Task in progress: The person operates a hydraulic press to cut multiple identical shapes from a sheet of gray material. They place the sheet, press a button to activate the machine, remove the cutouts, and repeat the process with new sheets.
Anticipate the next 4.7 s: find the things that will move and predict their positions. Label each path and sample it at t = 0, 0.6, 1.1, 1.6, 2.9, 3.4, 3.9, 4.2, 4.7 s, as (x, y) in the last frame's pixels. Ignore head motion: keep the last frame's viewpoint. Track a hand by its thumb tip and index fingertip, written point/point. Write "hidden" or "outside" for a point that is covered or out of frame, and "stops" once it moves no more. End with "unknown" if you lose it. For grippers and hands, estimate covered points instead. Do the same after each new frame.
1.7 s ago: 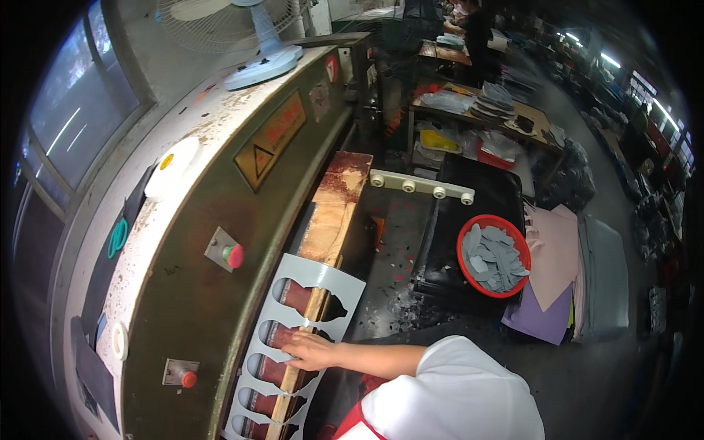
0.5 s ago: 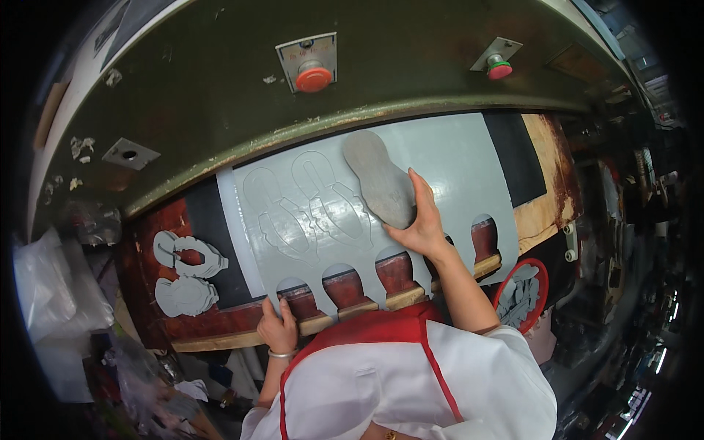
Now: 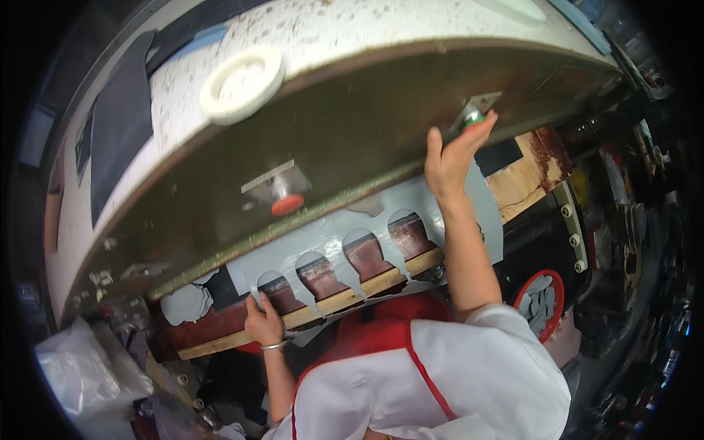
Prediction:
sole-shaped metal cutting die: (366, 206) (363, 220) (360, 231) (432, 232) (394, 195) (402, 232) (458, 227) (447, 209) hidden
large gray sheet: (357, 242) (341, 219) (361, 224) (373, 255) (355, 236) (362, 271) (373, 276) (355, 264) (349, 244)
sliding wooden press table: (368, 273) (425, 265) (410, 312) (400, 343) (371, 282) (386, 347) (395, 361) (380, 336) (361, 286)
left hand: (262, 294)/(257, 295) (238, 282)/(236, 285) (269, 325)/(268, 327) (297, 360)/(298, 365) (246, 313)/(256, 325) (275, 363)/(285, 369) (286, 390)/(294, 394) (264, 358)/(274, 365) (232, 308)/(242, 312)
right hand: (425, 126)/(492, 113) (420, 223)/(430, 220) (368, 257)/(382, 219) (428, 267)/(459, 226) (436, 245)/(439, 233) (405, 264)/(427, 232) (460, 261)/(493, 225) (470, 171)/(510, 144) (455, 162)/(493, 142)

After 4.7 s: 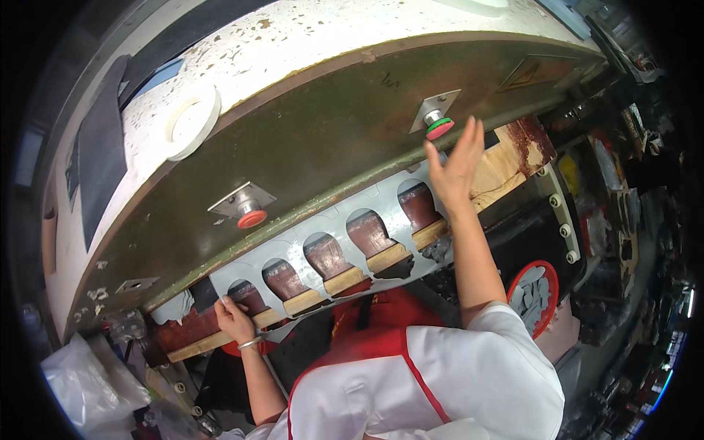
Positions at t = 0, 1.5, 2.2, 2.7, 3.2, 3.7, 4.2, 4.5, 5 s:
sole-shaped metal cutting die: hidden (522, 231) (527, 249) stops
large gray sheet: (336, 231) (345, 287) (350, 276) (363, 258) (373, 275) (364, 283) (352, 296) (347, 302) (331, 313)
sliding wooden press table: (341, 269) (383, 349) stops
bunch of gray cutouts: hidden hidden hidden (417, 290) (349, 294) (373, 327) (335, 348) (275, 346) (302, 363)
left hand: (224, 296)/(233, 300) (464, 298)/(466, 289) (480, 296)/(486, 275) (436, 323)/(446, 310) (345, 315)/(345, 304) (383, 344)/(382, 331) (358, 374)/(364, 363) (262, 358)/(263, 354) (321, 383)/(324, 377)
right hand: (431, 147)/(469, 127) (514, 251)/(529, 231) (510, 276)/(495, 244) (455, 313)/(456, 313) (459, 310)/(460, 309) (422, 308)/(425, 333) (385, 362)/(390, 361) (389, 366)/(392, 363) (354, 378)/(357, 379)

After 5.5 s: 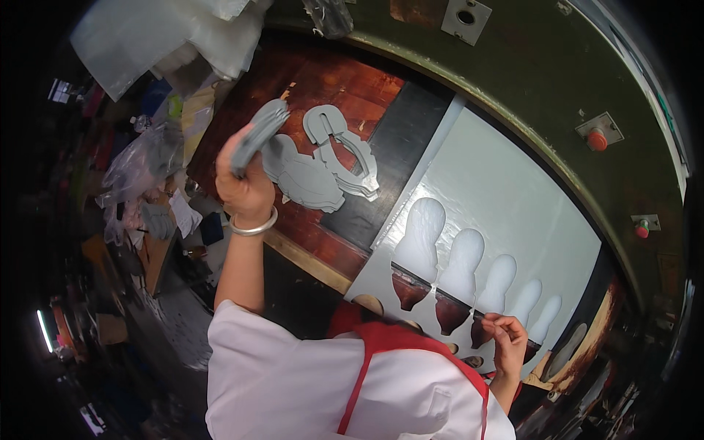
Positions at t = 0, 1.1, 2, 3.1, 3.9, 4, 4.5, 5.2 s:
sole-shaped metal cutting die: (565, 351) hidden (460, 187) hidden (485, 174) (499, 182) (497, 195) (483, 219)
large gray sheet: (489, 236) (504, 252) (514, 255) (524, 209) (510, 211) (513, 214) (506, 230) (488, 254)
sliding wooden press table: (409, 299) (409, 299) (409, 299) (476, 206) (438, 300) (437, 300) (439, 273) (446, 263)
left hand: (256, 153)/(250, 135) (445, 244)/(451, 217) (428, 222)/(434, 197) (453, 171)/(442, 176) (401, 234)/(392, 233) (401, 235)/(391, 233) (407, 220)/(397, 217) (391, 213)/(383, 221)
right hand: (493, 328)/(494, 322) (556, 351)/(581, 353) (447, 223)/(489, 199) (598, 299)/(608, 300) (480, 213)/(509, 174) (491, 219)/(522, 182) (629, 241)/(642, 264) (560, 313)/(565, 317)

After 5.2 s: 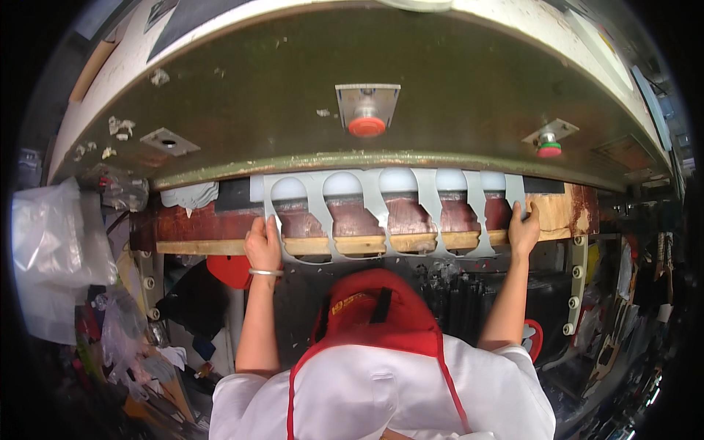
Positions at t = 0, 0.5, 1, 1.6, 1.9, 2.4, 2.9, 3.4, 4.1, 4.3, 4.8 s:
sole-shaped metal cutting die: (353, 169) (350, 192) (402, 216) (408, 166) (408, 166) (408, 166) (405, 206) (444, 205) (439, 196) (438, 194) (435, 188)
large gray sheet: (385, 198) (394, 220) (390, 240) (382, 208) (362, 197) (391, 186) (387, 234) (384, 240) (372, 212) (388, 207) (379, 228)
sliding wooden press table: (374, 233) (376, 291) (376, 322) (381, 255) (362, 228) (418, 230) (371, 310) (373, 319) (365, 257) (376, 246) (364, 298)
left hand: (269, 217)/(270, 228) (283, 271)/(279, 278) (288, 306)/(284, 306) (272, 222)/(270, 230) (254, 206)/(254, 209) (253, 224)/(252, 227) (264, 295)/(267, 299) (270, 302)/(273, 304) (252, 219)/(255, 231) (252, 222)/(255, 237) (253, 273)/(260, 281)
right hand: (517, 205)/(526, 206) (373, 226)/(392, 186) (403, 259)/(428, 213) (508, 122)/(560, 133) (498, 164)/(538, 166) (495, 210)/(509, 205) (397, 247)/(420, 208) (434, 240)/(471, 202) (500, 174)/(524, 167) (503, 198)/(507, 197) (433, 223)/(464, 193)

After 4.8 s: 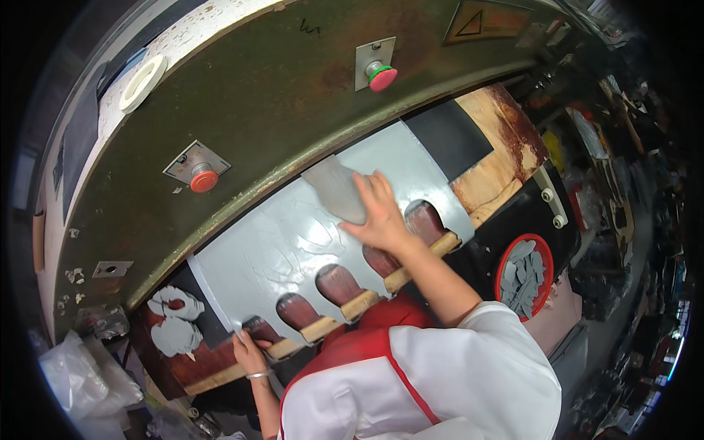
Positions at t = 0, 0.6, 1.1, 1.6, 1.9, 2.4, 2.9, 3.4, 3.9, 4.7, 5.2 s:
sole-shaped metal cutting die: (338, 189) (403, 174) (391, 162) (381, 153) (376, 147) (410, 203) (497, 197) (507, 215) stops
large gray sheet: (324, 231) (341, 243) (312, 220) (293, 198) (304, 203) (334, 241) (334, 241) (335, 242) (340, 249) stops
sliding wooden press table: (347, 295) (368, 320) (331, 266) (331, 206) (336, 217) (384, 328) stops
bunch of gray cutouts: hidden hidden hidden hidden hidden hidden (421, 236) (378, 258) (298, 248) (315, 281) (314, 323)
left hand: (239, 332)/(249, 334) (264, 359)/(269, 356) (218, 298)/(226, 302) (202, 281)/(203, 281) (218, 303)/(220, 299) (236, 350)/(223, 343) (447, 268)/(452, 235) (401, 278)/(392, 235) (306, 255)/(305, 239) (312, 289)/(305, 274) (330, 353)/(338, 335)
right hand: (358, 216)/(372, 174) (409, 210)/(432, 166) (365, 85)/(427, 55) (402, 137)/(413, 135) (426, 172)/(429, 174) (408, 236)/(425, 199) (486, 222)/(505, 199) (430, 279)/(434, 287) (434, 287)/(441, 289) (395, 292)/(406, 301) (348, 313)/(364, 339)

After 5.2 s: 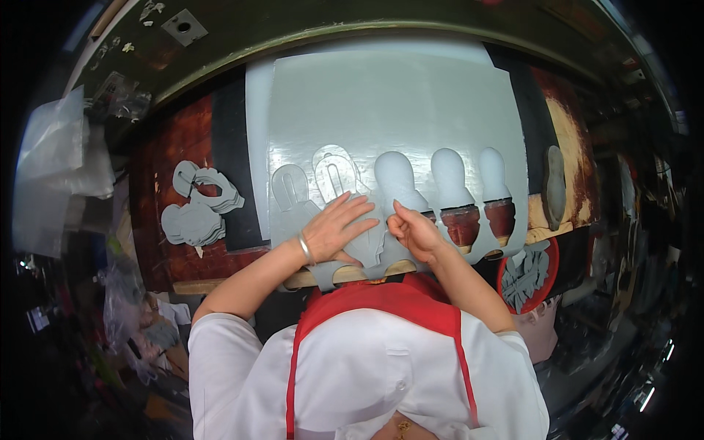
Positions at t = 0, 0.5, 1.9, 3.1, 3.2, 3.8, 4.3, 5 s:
large gray sheet: (396, 148) (393, 141) (382, 140) (421, 133) stops
bunch of gray cutouts: (349, 203) (292, 194) (198, 216) hidden hidden hidden hidden hidden
thick stack of gray cutouts: (192, 223) (192, 223) (201, 226) (350, 147) (366, 138) (373, 147) (430, 232) (564, 276)
gray center offcuts: hidden hidden hidden hidden hidden hidden (399, 128) (526, 152)
left hand: (351, 244)/(374, 219) (288, 215)/(302, 199) (222, 244)/(212, 216) (350, 190)/(309, 103) (366, 190)/(332, 113) (362, 176)/(339, 122) (396, 125)/(383, 82) (504, 87)/(511, 108)
right hand: (394, 201)/(397, 236) (345, 258)/(355, 258) (385, 221)/(385, 223) (338, 189)/(383, 107) (356, 186)/(396, 115) (361, 178)/(389, 134) (452, 168)/(396, 170) (560, 292)/(553, 268)

